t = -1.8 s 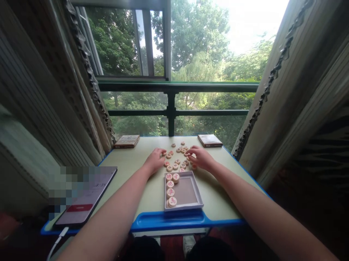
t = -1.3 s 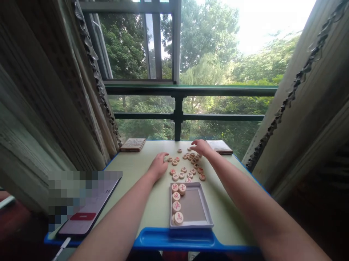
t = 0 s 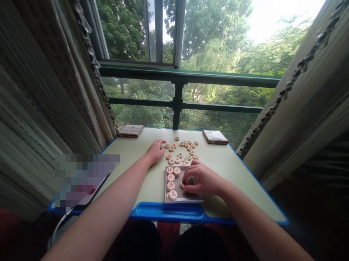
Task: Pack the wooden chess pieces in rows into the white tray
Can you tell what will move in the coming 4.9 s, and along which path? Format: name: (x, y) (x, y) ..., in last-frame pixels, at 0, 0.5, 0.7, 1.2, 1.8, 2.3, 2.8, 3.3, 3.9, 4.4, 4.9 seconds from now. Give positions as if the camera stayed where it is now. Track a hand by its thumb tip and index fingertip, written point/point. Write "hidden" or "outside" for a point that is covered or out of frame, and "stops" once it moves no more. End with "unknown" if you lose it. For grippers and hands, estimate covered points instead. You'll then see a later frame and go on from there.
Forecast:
round wooden chess piece with red character: (183, 185) (180, 184) (178, 181) stops
left hand: (162, 149)/(166, 143) (162, 149)/(166, 145) (162, 149)/(167, 146) (163, 148)/(167, 147) (162, 148)/(167, 147) (163, 148)/(167, 147) (173, 153)/(174, 148) (169, 161)/(174, 156) (168, 157)/(174, 151) (172, 156)/(175, 152) (173, 158)/(174, 152)
right hand: (184, 187)/(184, 185) (182, 185)/(179, 186) (180, 184)/(178, 185) (182, 183)/(176, 183) (185, 174)/(180, 173) (187, 171)/(180, 171) (197, 161)/(197, 160) (195, 163)/(191, 161) (193, 163)/(191, 161) (192, 161)/(194, 160) (190, 167)/(192, 164)

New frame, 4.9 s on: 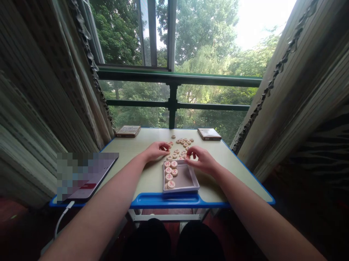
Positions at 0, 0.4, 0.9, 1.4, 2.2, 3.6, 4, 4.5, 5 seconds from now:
round wooden chess piece with red character: (187, 158) (178, 170) (176, 172) stops
right hand: (186, 159)/(188, 156) (177, 176)/(177, 171) (176, 175)/(178, 172) (177, 174)/(176, 173) (175, 173)/(175, 171) (178, 181)/(181, 183) (170, 183)/(173, 183) (168, 185)/(171, 182) (182, 161)/(182, 165)

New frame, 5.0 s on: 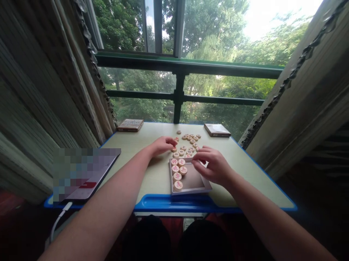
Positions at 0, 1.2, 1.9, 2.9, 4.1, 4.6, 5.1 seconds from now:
round wooden chess piece with red character: hidden (197, 172) (189, 179) (186, 179) stops
left hand: (173, 149)/(177, 145) (178, 149)/(179, 147) (180, 148)/(179, 146) (176, 134)/(179, 143) (176, 134)/(178, 145) (181, 152)/(180, 144) (173, 166)/(180, 146)
right hand: (194, 160)/(193, 165) (199, 176)/(196, 173) (193, 180)/(191, 182) (192, 176)/(189, 178) (189, 181)/(187, 180) (189, 179)/(185, 182) (183, 171)/(179, 168)

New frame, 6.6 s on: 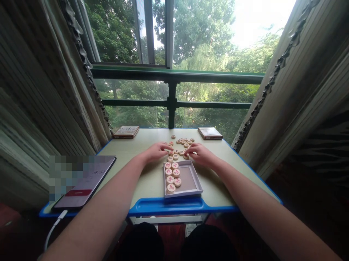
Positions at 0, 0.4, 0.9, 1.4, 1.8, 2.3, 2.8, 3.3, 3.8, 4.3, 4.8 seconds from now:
round wooden chess piece with red character: (187, 157) (189, 156) (182, 170) (178, 178) stops
round wooden chess piece with red character: hidden hidden hidden hidden hidden (169, 152) (175, 151) (179, 154) (187, 185) (186, 187) (183, 188)
left hand: (170, 152)/(174, 151) (170, 153)/(170, 152) (172, 153)/(170, 151) (171, 152)/(170, 150) (171, 152)/(170, 150) (171, 153)/(170, 150) (175, 153)/(175, 146) stops
right hand: (190, 153)/(184, 155) (188, 154)/(188, 154) (182, 172)/(178, 167) (178, 185)/(178, 181) (179, 183)/(178, 181) (180, 177)/(178, 174) (181, 159)/(179, 153) (181, 159)/(181, 155) (191, 189)/(187, 181) (190, 188)/(186, 183) (188, 187)/(187, 182)

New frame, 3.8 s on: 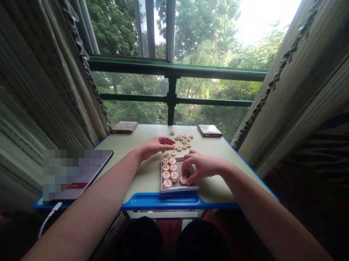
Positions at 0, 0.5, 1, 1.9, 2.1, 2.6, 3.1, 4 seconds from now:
round wooden chess piece with red character: (183, 180) (182, 182) (180, 183) (176, 184) stops
left hand: (176, 148)/(176, 144) (175, 148)/(175, 144) (175, 149)/(175, 144) (175, 150)/(176, 146) (175, 150)/(176, 146) (175, 148)/(175, 145) (164, 141)/(168, 137) (174, 142)/(174, 136)
right hand: (187, 184)/(184, 176) (187, 183)/(183, 179) (185, 182)/(184, 177) (181, 183)/(182, 177) (181, 185)/(182, 178) (181, 187)/(183, 179) (183, 151)/(184, 154) (183, 145)/(184, 147)

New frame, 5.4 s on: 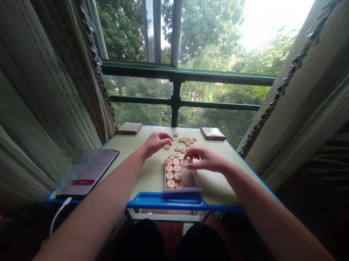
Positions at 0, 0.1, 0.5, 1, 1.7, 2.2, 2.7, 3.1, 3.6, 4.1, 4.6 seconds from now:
round wooden chess piece with red character: (184, 163) (184, 169) (183, 177) (182, 183) (180, 183) stops
bunch of round wooden chess pieces: (184, 145) (184, 145) (184, 145) (184, 145) (184, 145) (184, 145) (184, 145) (184, 145) (184, 145) (176, 148) (176, 148)
left hand: (173, 141)/(174, 141) (174, 143)/(174, 144) (172, 141)/(171, 143) (170, 138)/(170, 142) (172, 142)/(170, 145) (172, 142)/(170, 145) (171, 143)/(169, 147) (170, 145)/(171, 143) (169, 145)/(171, 144) (176, 148)/(175, 139) (173, 142)/(171, 139)
right hand: (186, 166)/(185, 160) (187, 173)/(185, 167) (185, 182)/(183, 174) (185, 189)/(183, 179) (184, 185)/(181, 180) (183, 185)/(184, 183) (188, 159)/(187, 157) (187, 161)/(188, 162) (185, 144)/(189, 139) (171, 140)/(173, 132) (177, 143)/(175, 141)

